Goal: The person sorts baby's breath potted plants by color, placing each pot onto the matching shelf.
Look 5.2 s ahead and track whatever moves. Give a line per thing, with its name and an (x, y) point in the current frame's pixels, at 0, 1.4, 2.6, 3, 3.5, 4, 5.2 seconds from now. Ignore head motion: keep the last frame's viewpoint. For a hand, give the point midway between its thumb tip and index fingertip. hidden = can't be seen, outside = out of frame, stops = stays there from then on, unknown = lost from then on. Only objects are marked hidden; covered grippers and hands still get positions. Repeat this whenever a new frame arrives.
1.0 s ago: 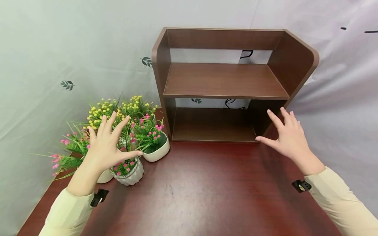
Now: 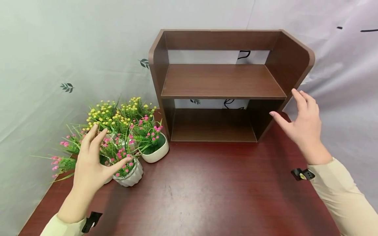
pink flowers in ribbed white round pot: (126, 170) (126, 170) (125, 166) (125, 165) (127, 167) (129, 169) (135, 169)
left hand: (112, 145) (106, 173) (116, 174) (120, 172) (121, 171) (123, 174) (129, 175)
right hand: (283, 100) (293, 84) (290, 85) stops

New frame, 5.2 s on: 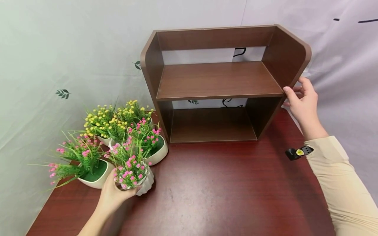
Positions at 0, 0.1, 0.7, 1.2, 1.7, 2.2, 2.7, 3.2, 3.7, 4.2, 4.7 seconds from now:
pink flowers in ribbed white round pot: (133, 174) (134, 172) (139, 162) (142, 148) (146, 132) (156, 113) (166, 93) (173, 79) (180, 72) (187, 68) (197, 66)
left hand: (128, 180) (129, 179) (136, 167) (140, 155) (144, 138) (153, 120) (163, 95) (169, 79) (173, 73) (177, 74) (188, 75)

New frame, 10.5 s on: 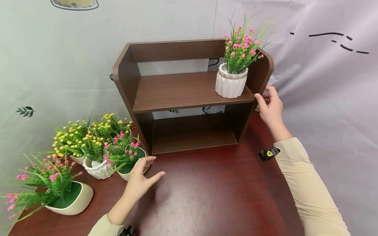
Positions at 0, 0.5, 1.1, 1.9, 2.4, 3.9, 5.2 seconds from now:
pink flowers in cream oval pot: (127, 159) (127, 159) (127, 159) (129, 160) (131, 161) (145, 157) (156, 118)
left hand: (156, 167) (137, 173) (121, 175) (124, 173) (123, 172) (136, 170) (146, 130)

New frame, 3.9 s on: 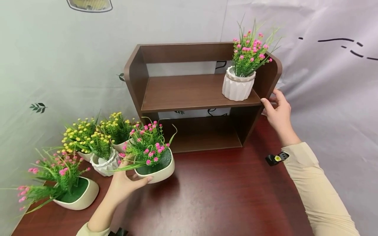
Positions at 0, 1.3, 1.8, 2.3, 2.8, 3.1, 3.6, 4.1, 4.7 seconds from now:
pink flowers in cream oval pot: (151, 155) (165, 118) (175, 97) (185, 84) (188, 79) (193, 77) (199, 74) (204, 73) (203, 73)
left hand: (142, 168) (154, 129) (163, 104) (174, 91) (176, 87) (180, 84) (188, 80) (190, 80) (184, 83)

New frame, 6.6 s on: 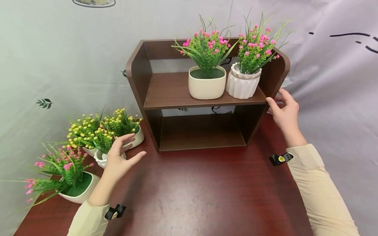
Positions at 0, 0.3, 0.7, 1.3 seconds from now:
left hand: (134, 145) (123, 151) (99, 151) (33, 152)

